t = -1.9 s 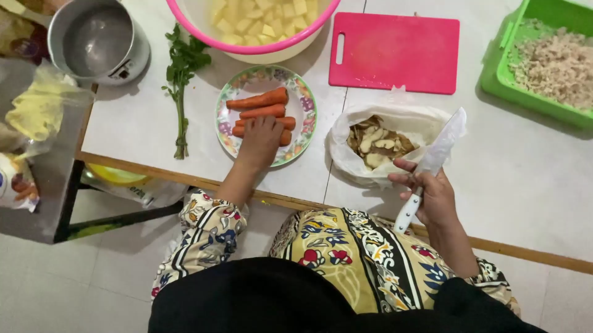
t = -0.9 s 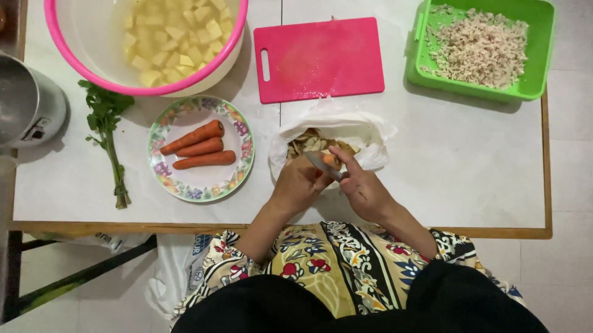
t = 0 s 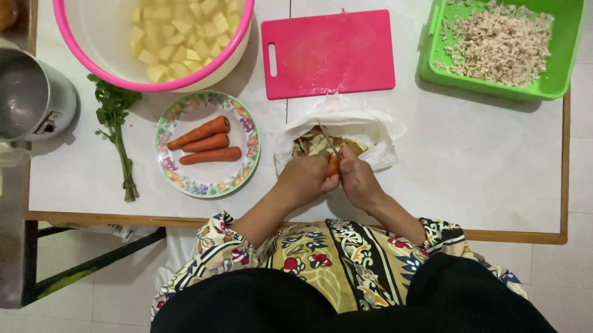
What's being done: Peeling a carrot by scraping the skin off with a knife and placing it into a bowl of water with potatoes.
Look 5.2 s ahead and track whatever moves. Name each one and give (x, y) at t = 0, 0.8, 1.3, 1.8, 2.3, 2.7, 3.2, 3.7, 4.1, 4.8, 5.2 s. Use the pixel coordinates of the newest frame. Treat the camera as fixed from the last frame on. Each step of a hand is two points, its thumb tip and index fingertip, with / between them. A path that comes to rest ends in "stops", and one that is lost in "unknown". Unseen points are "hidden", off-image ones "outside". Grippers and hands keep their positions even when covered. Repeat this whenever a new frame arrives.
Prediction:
kitchen knife with white handle: (337, 155) (354, 158) (355, 157) (344, 157) (349, 171) (329, 184) (325, 181) (325, 184) (324, 184) (326, 177) (328, 169)
long orange carrot: (332, 166) (303, 154) (314, 159) (311, 171) (297, 159) (311, 147) (314, 147) (314, 145) (316, 146) (324, 149) (329, 155)
left hand: (340, 179)/(327, 165) (283, 164)/(283, 161) (303, 169)/(297, 159) (298, 175)/(295, 171) (286, 169)/(307, 167) (300, 152)/(322, 150) (303, 149)/(321, 149) (302, 151)/(312, 137) (305, 151)/(317, 136) (318, 163)/(332, 169) (319, 164)/(331, 175)
right hand: (344, 157)/(335, 166) (367, 142)/(338, 137) (366, 139)/(335, 146) (354, 143)/(333, 157) (352, 158)/(341, 188) (331, 193)/(325, 160) (324, 189)/(330, 160) (322, 189)/(326, 160) (321, 188)/(326, 149) (323, 184)/(333, 139) (330, 176)/(338, 137)

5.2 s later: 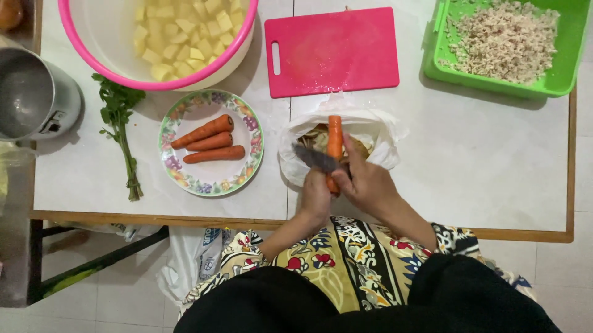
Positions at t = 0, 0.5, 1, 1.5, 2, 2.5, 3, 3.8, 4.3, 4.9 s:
kitchen knife with white handle: (334, 167) (345, 142) (340, 143) (338, 135) (340, 136) (338, 137) (328, 170) (328, 166) (333, 141) (346, 138)
long orange carrot: (335, 154) (339, 162) (334, 159) (336, 168) (335, 169) (333, 167) (326, 150) (332, 155) (334, 166) (330, 159)
left hand: (325, 162)/(336, 173) (325, 162)/(340, 166) (321, 160)/(338, 166) (324, 170)/(339, 164) (320, 172)/(332, 158) (320, 169)/(331, 154) (313, 152)/(325, 135) (321, 165)/(329, 149) (325, 172)/(330, 152) (322, 172)/(325, 148)
right hand: (335, 174)/(344, 135) (341, 153)/(358, 112) (339, 148)/(356, 108) (335, 142)/(347, 113) (337, 142)/(344, 129) (334, 143)/(339, 136) (323, 178)/(340, 134) (324, 172)/(342, 128) (328, 150)/(338, 132) (344, 142)/(344, 119)

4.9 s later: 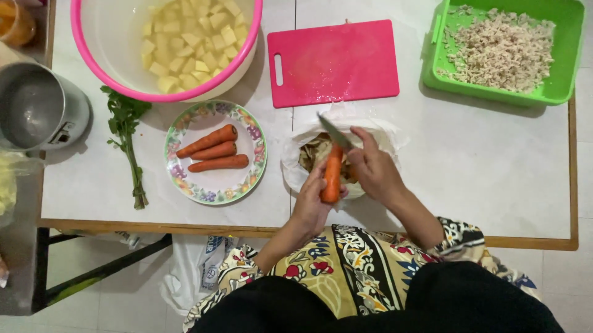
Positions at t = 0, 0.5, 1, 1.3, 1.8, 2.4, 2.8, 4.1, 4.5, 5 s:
kitchen knife with white handle: (349, 148) (348, 145) (349, 150) (347, 148) (352, 136) (334, 169) (337, 154) (334, 173) (342, 152) (344, 155)
long orange carrot: (334, 168) (331, 171) (336, 178) (340, 182) (340, 182) (334, 174) stops
left hand: (326, 182)/(329, 157) (324, 175)/(333, 158) (328, 182)/(337, 161) (331, 188)/(341, 169) (330, 188)/(338, 169) (324, 173)/(331, 157) (322, 180)/(328, 164) (325, 173)/(336, 162) (328, 177)/(333, 160) (328, 183)/(331, 162)
right hand: (348, 152)/(347, 130) (348, 150)/(355, 120) (345, 159)/(352, 123) (343, 154)/(349, 124) (350, 137)/(350, 143) (330, 177)/(346, 131) (337, 161)/(341, 134) (331, 180)/(343, 143) (341, 158)/(339, 136) (344, 161)/(353, 127)

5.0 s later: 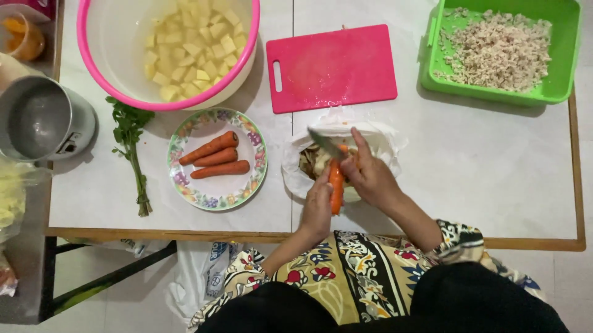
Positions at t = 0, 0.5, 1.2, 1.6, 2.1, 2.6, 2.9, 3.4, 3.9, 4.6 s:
kitchen knife with white handle: (343, 157) (352, 148) (331, 178) (336, 166) (341, 177) (332, 180) (330, 160) (330, 170) (325, 161) (330, 169)
long orange carrot: (337, 179) (332, 178) (329, 178) (334, 182) (341, 187) (329, 175) (327, 180) (331, 176) (325, 178) (320, 171)
left hand: (327, 186)/(330, 165) (331, 184)/(329, 159) (324, 181)/(336, 161) (326, 185)/(335, 169) (338, 194)/(343, 174) (324, 176)/(334, 168) (322, 188)/(325, 159) (329, 190)/(336, 172) (327, 187)/(333, 165) (310, 181)/(316, 163)
right hand: (343, 164)/(351, 130) (354, 149)/(348, 136) (330, 186)/(338, 146) (332, 170)/(336, 140) (341, 186)/(346, 149) (330, 189)/(337, 146) (328, 166)/(334, 135) (326, 173)/(338, 140) (320, 169)/(328, 147) (331, 173)/(329, 147)

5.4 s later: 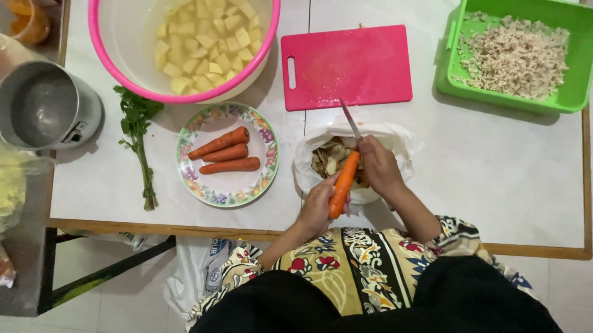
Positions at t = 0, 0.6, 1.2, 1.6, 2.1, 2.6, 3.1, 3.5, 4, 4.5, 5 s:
kitchen knife with white handle: (359, 139) (348, 176) (357, 151) (386, 169) (377, 157) (342, 191) (339, 190) (340, 189) (340, 188) (348, 163) (350, 161)
long orange carrot: (344, 184) (344, 181) (354, 189) (339, 166) (347, 183) (332, 172) (334, 175) (338, 175) (340, 176) (346, 186) (342, 185)
left hand: (334, 188)/(345, 169) (337, 182)/(349, 172) (349, 192)/(356, 167) (349, 179)/(345, 155) (335, 169)/(347, 162) (317, 149)/(329, 135) (323, 152)/(328, 135) (326, 154)/(332, 137) (331, 156)/(339, 141) (336, 165)/(353, 172) (335, 165)/(343, 157)
right hand: (362, 144)/(352, 147) (343, 182)/(351, 150) (353, 157)/(360, 162) (398, 152)/(365, 155) (360, 155)/(358, 158) (344, 199)/(350, 158) (341, 199)/(349, 155) (343, 199)/(350, 153) (341, 199)/(351, 150) (346, 169)/(343, 149) (349, 162)/(342, 147)

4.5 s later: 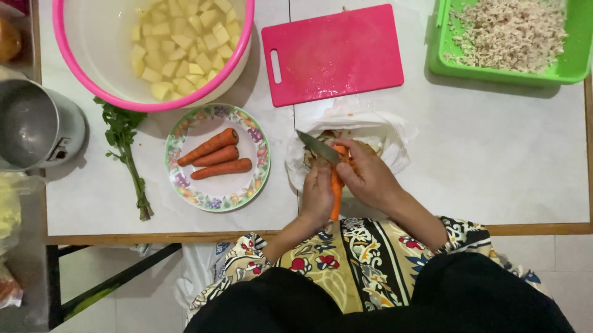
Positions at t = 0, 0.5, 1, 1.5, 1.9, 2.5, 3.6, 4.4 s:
kitchen knife with white handle: (338, 158) (339, 156) (338, 181) (340, 164) (341, 152) (336, 146) (339, 152) (346, 143)
long orange carrot: (337, 182) (335, 180) (330, 170) (335, 175) (341, 184) (337, 185) (338, 176) (343, 184)
left hand: (325, 161)/(344, 167) (325, 160)/(334, 151) (323, 153)/(323, 130) (324, 155)/(338, 144) (327, 160)/(344, 171) (322, 166)/(335, 161) (324, 151)/(333, 143) (331, 162)/(345, 154)
right hand: (336, 165)/(332, 143) (338, 157)/(331, 142) (342, 190)/(347, 145) (337, 174)/(343, 130) (340, 163)/(346, 123) (331, 158)/(342, 152) (338, 162)/(339, 129) (343, 153)/(343, 146)

